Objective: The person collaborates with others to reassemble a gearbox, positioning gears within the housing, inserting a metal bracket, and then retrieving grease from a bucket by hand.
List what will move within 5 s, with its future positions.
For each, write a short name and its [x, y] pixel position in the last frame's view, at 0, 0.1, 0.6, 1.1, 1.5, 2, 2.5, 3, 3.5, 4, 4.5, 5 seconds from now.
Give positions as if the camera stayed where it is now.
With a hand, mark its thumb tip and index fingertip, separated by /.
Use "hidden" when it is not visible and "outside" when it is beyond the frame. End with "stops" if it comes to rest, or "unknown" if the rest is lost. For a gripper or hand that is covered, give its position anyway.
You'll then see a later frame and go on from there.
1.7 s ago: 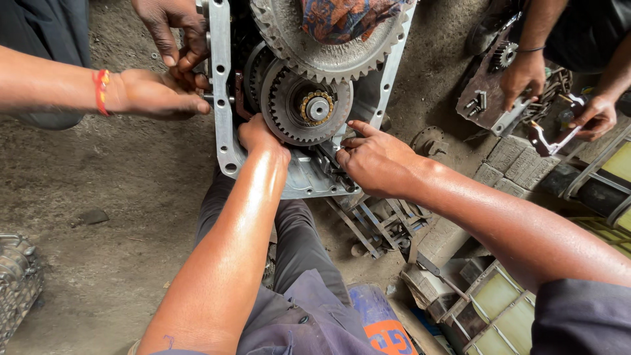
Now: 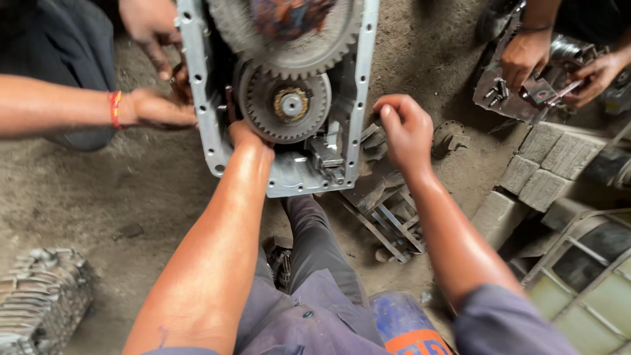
left hand: [246, 114]/[257, 107] [245, 111]/[258, 105] [237, 97]/[258, 98] [244, 98]/[262, 97] [245, 98]/[262, 98] [242, 104]/[257, 103] [237, 100]/[256, 95] [251, 106]/[259, 98] [250, 110]/[263, 98] [260, 138]/[259, 123] [263, 140]/[259, 122] [239, 115]/[244, 104]
right hand: [376, 113]/[374, 103] [367, 104]/[365, 91] [340, 97]/[335, 105] [341, 94]/[336, 111] [345, 102]/[340, 107] [343, 95]/[338, 105] [340, 100]/[336, 107] [343, 99]/[338, 105] [345, 94]/[339, 98] [340, 102]/[337, 97] [342, 102]/[340, 102] [339, 102]/[336, 106]

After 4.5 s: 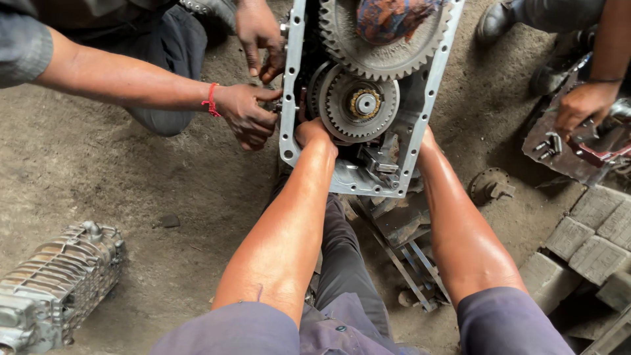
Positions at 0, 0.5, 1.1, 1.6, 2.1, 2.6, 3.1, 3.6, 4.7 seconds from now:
left hand: [317, 148]/[316, 133] [301, 121]/[307, 113] [308, 112]/[319, 106] [309, 111]/[319, 103] [309, 109]/[321, 103] [310, 107]/[322, 100] [306, 108]/[317, 99] [307, 117]/[318, 108] [312, 114]/[320, 104]

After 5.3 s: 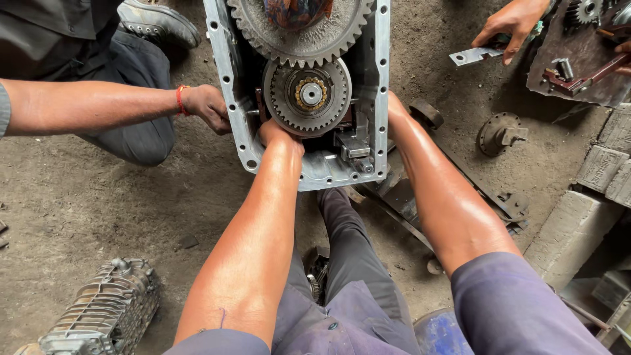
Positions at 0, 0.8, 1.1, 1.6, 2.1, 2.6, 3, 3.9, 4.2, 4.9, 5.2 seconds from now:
red U-shaped metal shift fork: [597, 73] [597, 73] [597, 73] [597, 73] [597, 73] [597, 73] [597, 73] [563, 154] [525, 174] [367, 214] [335, 184]
left hand: [277, 111]/[287, 102] [277, 114]/[287, 105] [275, 112]/[285, 105] [274, 112]/[285, 104] [273, 104]/[285, 95] [284, 134]/[274, 126] [410, 191]/[412, 172] [433, 211]/[430, 202] [438, 194]/[430, 196] [309, 184]/[309, 176] [283, 162]/[277, 140]
right hand: [366, 88]/[360, 94] [366, 91]/[360, 97] [366, 88]/[361, 93] [364, 93]/[359, 100] [370, 88]/[365, 100] [543, 119]/[518, 125] [591, 101]/[575, 113] [520, 165]/[524, 166] [468, 194]/[475, 196] [424, 147]/[409, 124] [365, 127]/[359, 115]

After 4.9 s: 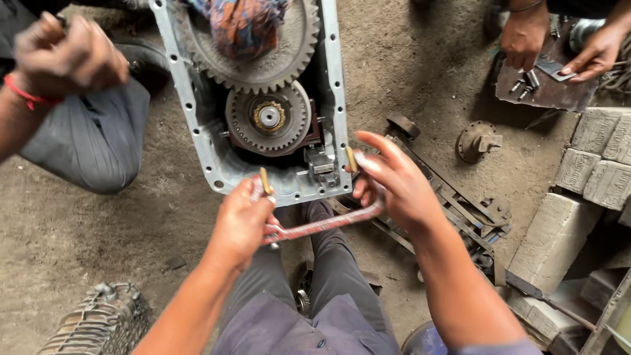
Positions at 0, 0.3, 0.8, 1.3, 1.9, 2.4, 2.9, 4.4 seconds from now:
red U-shaped metal shift fork: [323, 225] [298, 198] [290, 189] [286, 186] [286, 178] [286, 176] [283, 177] [291, 171]
left hand: [272, 199]/[273, 192] [248, 179]/[244, 159] [243, 159]/[241, 144] [242, 157]/[241, 143] [233, 157]/[233, 133] [232, 154]/[233, 131] [230, 158]/[230, 131] [237, 144]/[237, 143]
right hand: [369, 161]/[360, 139] [322, 143]/[317, 133] [314, 139]/[314, 126] [307, 145]/[316, 125] [314, 139]/[323, 126] [320, 142]/[321, 122] [313, 145]/[322, 122] [318, 144]/[316, 130]

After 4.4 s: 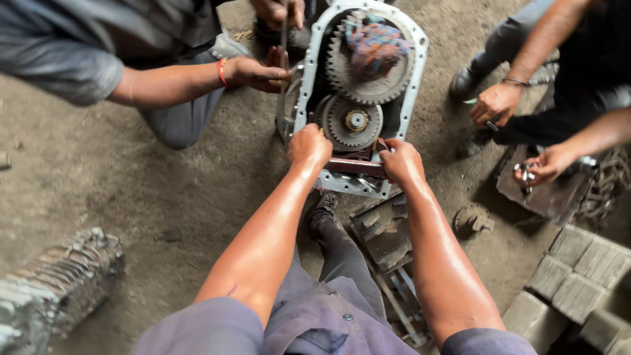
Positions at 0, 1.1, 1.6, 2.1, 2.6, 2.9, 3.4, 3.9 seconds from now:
red U-shaped metal shift fork: [353, 166] [348, 164] [345, 160] [348, 157] [349, 158] [348, 166] [363, 196] [504, 314]
left hand: [323, 133]/[320, 133] [323, 145]/[311, 125] [320, 160]/[305, 152] [328, 147]/[336, 153] [333, 150]/[339, 155] [333, 157]/[338, 164] [349, 183]/[353, 187] [555, 295]/[519, 287]
right hand: [383, 152]/[381, 144] [382, 145]/[386, 137] [382, 143]/[386, 135] [387, 139]/[390, 130] [385, 154]/[394, 138] [385, 160]/[392, 146] [405, 199]/[412, 188] [538, 317]/[533, 296]

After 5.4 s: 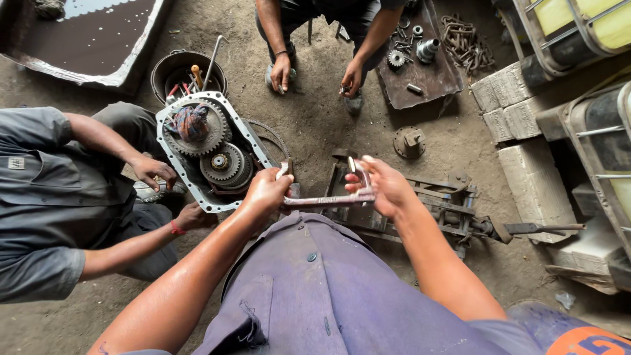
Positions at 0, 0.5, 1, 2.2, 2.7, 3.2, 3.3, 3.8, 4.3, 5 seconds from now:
red U-shaped metal shift fork: [327, 200] [284, 217] [254, 210] [243, 193] [244, 193] [242, 189] [243, 190] [247, 188] stops
left hand: [291, 178]/[288, 187] [250, 193]/[252, 194] [223, 198]/[221, 194] [219, 192]/[217, 187] [221, 193]/[220, 188] [219, 194]/[220, 187] [220, 193]/[222, 187] [224, 193]/[218, 189] stops
right hand: [367, 159]/[353, 167] [294, 172]/[295, 173] [257, 182]/[255, 174] [250, 163]/[250, 158] [248, 161]/[250, 159] stops

